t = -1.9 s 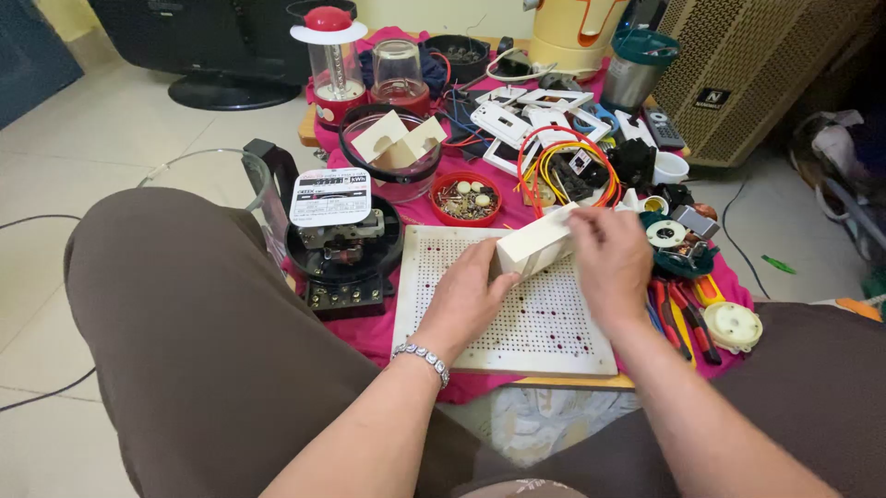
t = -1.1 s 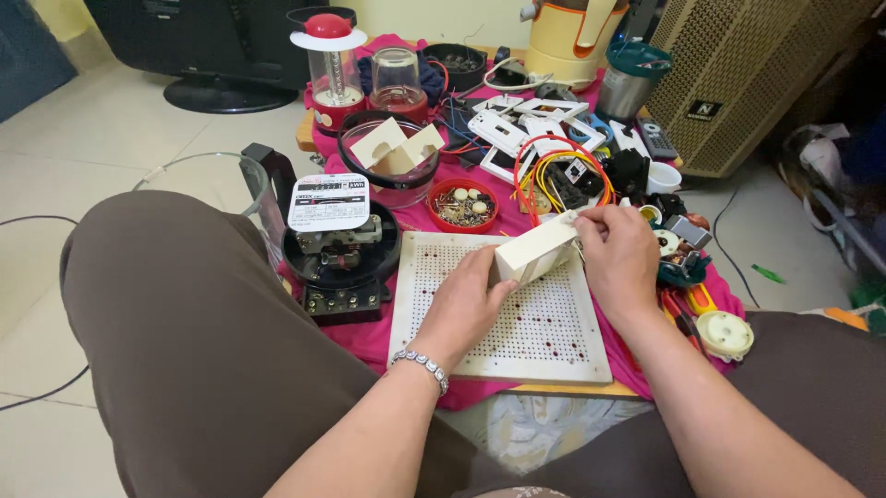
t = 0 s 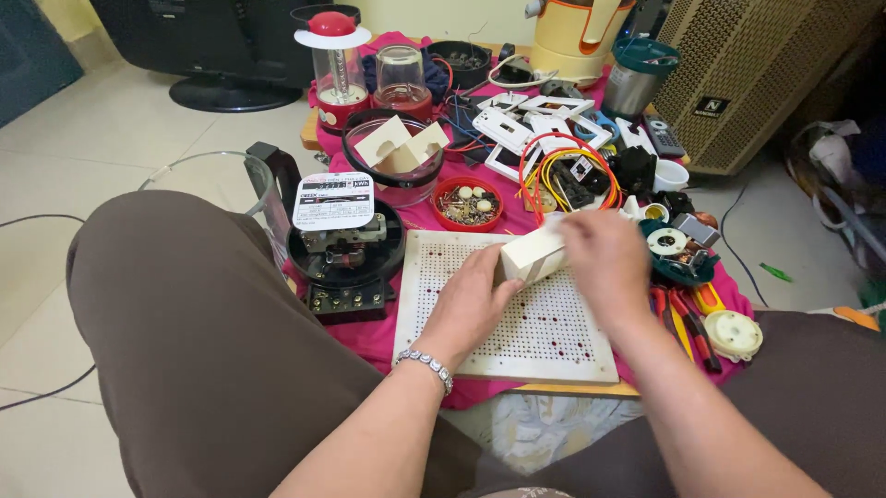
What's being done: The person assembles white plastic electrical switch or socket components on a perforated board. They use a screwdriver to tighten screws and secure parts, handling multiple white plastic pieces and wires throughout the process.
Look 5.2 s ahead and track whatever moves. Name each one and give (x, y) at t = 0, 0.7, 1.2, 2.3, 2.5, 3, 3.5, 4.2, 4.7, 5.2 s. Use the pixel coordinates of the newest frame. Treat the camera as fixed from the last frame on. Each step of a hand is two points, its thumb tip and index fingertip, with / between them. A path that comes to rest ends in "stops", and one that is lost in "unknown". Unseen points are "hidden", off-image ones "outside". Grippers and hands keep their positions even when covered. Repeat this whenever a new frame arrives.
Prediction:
white plastic socket mounting box: (540, 250) (502, 259) (511, 238) (495, 245) (497, 246) (495, 246) stops
small white cleaning wad: (558, 225) (508, 244) (514, 215) (494, 223) (483, 214) (479, 206) hidden hidden hidden hidden
left hand: (516, 276)/(502, 246) (503, 278)/(482, 252) (523, 248)/(509, 202) (512, 248)/(488, 206) (514, 249)/(488, 207) (510, 247)/(486, 210) (511, 247)/(487, 210) (503, 247)/(490, 214) (509, 249)/(495, 222) (512, 253)/(496, 233)
right hand: (566, 230)/(566, 225) (518, 249)/(515, 238) (525, 221)/(526, 209) (502, 228)/(490, 211) (493, 217)/(494, 208) (490, 213)/(486, 204) (482, 206)/(485, 203) (480, 221)/(484, 220) (482, 224)/(488, 221) (485, 213)/(489, 212)

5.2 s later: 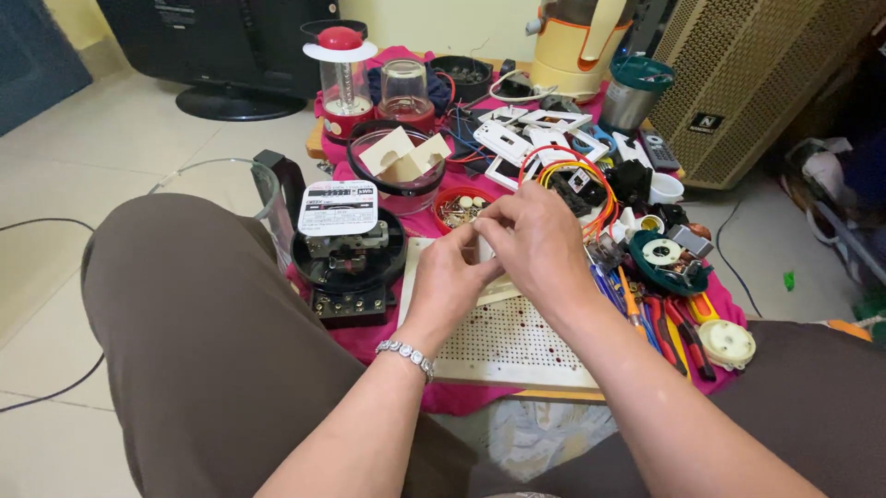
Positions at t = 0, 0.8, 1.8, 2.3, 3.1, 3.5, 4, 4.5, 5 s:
white plastic socket mounting box: (491, 264) (494, 265) (510, 256) (510, 254) (494, 263) (508, 254) (512, 252) (513, 251) (541, 272)
small white cleaning wad: hidden (481, 235) (527, 217) (527, 218) hidden hidden (541, 225) (527, 240) (578, 226)
left hand: (509, 265)/(493, 245) (509, 262)/(497, 238) (519, 267)/(505, 221) (515, 268)/(502, 222) (514, 266)/(497, 234) (516, 268)/(497, 232) (519, 266)/(500, 231) (518, 264)/(499, 229) (528, 301)/(514, 243)
right hand: (483, 225)/(486, 225) (489, 242)/(489, 240) (532, 221)/(537, 214) (532, 214)/(540, 212) (496, 221)/(508, 222) (524, 206)/(535, 209) (548, 231)/(547, 222) (529, 244)/(533, 242) (580, 234)/(576, 229)

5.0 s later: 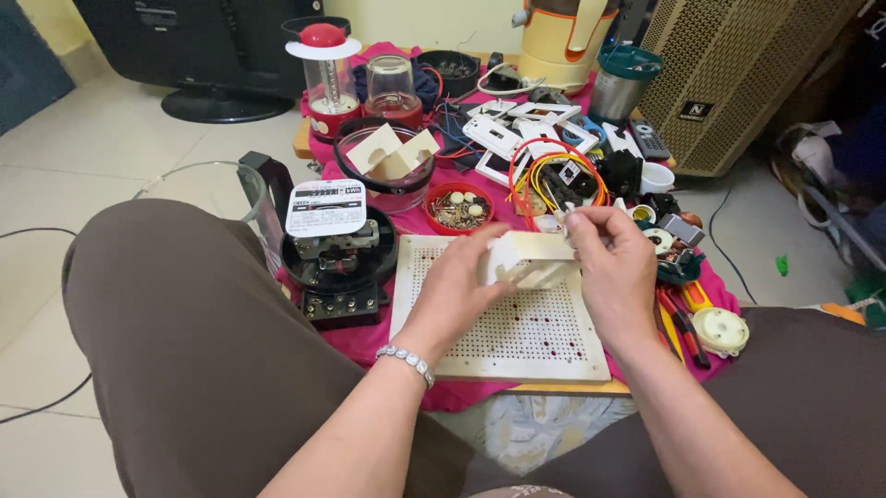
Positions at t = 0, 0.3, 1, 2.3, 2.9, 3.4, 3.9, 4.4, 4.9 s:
white plastic socket mounting box: (533, 260) (522, 264) (519, 264) (497, 273) (498, 273) (492, 267) (493, 266) (503, 266) (501, 267)
small white cleaning wad: (569, 213) (556, 238) (541, 244) (488, 258) (484, 252) (477, 248) (478, 248) (537, 267) (511, 240)
left hand: (520, 290)/(506, 232) (505, 288)/(486, 262) (502, 287)/(483, 270) (508, 307)/(470, 257) (506, 306)/(471, 252) (501, 301)/(467, 250) (499, 300)/(468, 247) (487, 305)/(460, 243) (514, 301)/(479, 241)
right hand: (571, 221)/(567, 216) (557, 243)/(561, 231) (545, 250)/(546, 245) (498, 271)/(494, 261) (490, 260)/(490, 253) (483, 251)/(484, 248) (484, 250)/(482, 246) (541, 274)/(544, 268) (516, 244)/(519, 239)

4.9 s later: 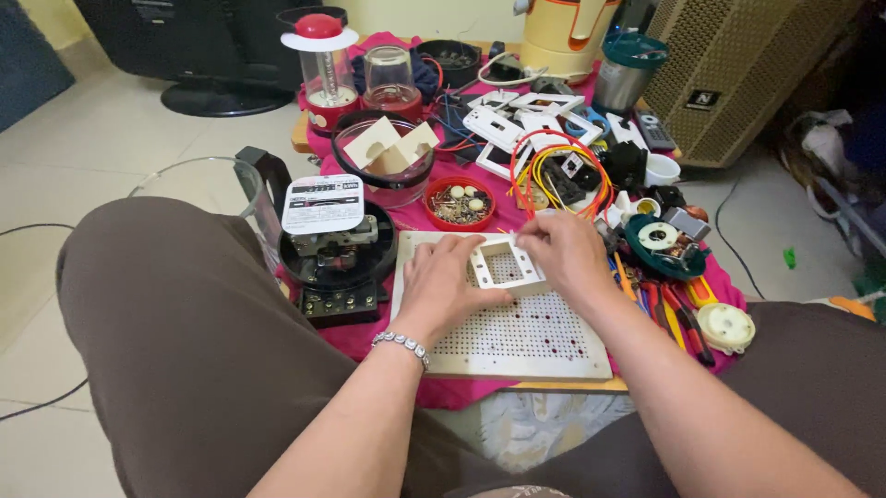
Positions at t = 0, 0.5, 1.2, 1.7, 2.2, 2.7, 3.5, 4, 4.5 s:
small white cleaning wad: (514, 239) (516, 257) (506, 236) (514, 253) (513, 264) (517, 275) (534, 244) (516, 254) (516, 260)
right hand: (519, 244)/(522, 239) (521, 261)/(523, 260) (512, 240)/(514, 237) (519, 257)/(524, 255) (517, 266)/(521, 266) (523, 272)/(527, 273) (540, 250)/(538, 245) (518, 256)/(519, 249) (519, 266)/(518, 263)

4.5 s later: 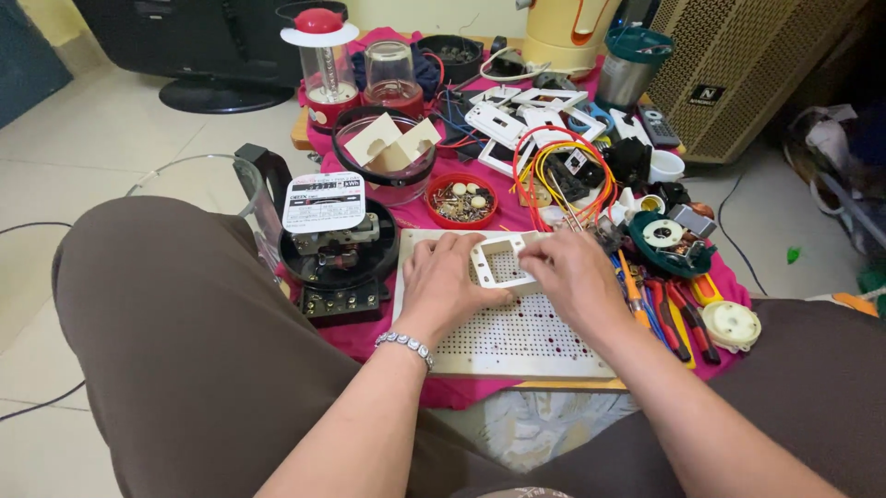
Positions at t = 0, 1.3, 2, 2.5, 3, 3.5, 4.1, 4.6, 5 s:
small white cleaning wad: (521, 257) (532, 275) (537, 285) (539, 277) (531, 272) (519, 246) (522, 247) (522, 239) (525, 265)
right hand: (524, 263)/(523, 260) (536, 278)/(537, 278) (542, 288)/(544, 285) (542, 284)/(544, 273) (535, 276)/(536, 273) (526, 251)/(526, 247) (527, 249)/(528, 254) (530, 247)/(531, 249) (534, 269)/(538, 272)

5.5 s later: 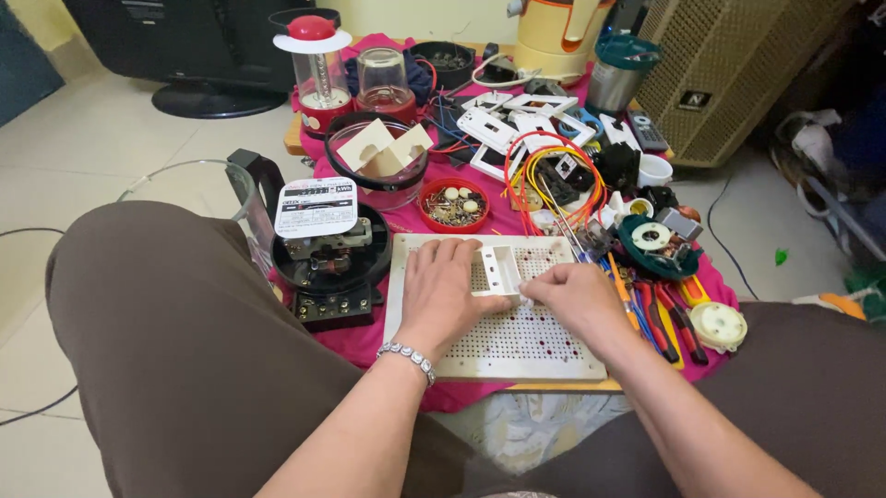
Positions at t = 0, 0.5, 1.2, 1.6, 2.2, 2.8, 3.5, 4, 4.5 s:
white plastic socket mounting box: (482, 274) (482, 271) (489, 271) (492, 274) (494, 273) (499, 288) (495, 285) stops
small white cleaning wad: (521, 288) (515, 277) (526, 227) (519, 241) (519, 234) (509, 246) (505, 262) (501, 257) (498, 252)
left hand: (508, 302)/(474, 242) (505, 298)/(470, 241) (503, 309)/(456, 245) (513, 313)/(461, 251) (525, 307)/(461, 252) (467, 270)/(465, 237) (461, 271)/(454, 236) stops
right hand: (529, 293)/(533, 298) (528, 280)/(527, 284) (528, 231)/(537, 231) (522, 242)/(532, 241) (523, 235)/(528, 234) (512, 253)/(515, 248) (512, 267)/(516, 265) (497, 269)/(499, 272) (505, 254)/(510, 256)

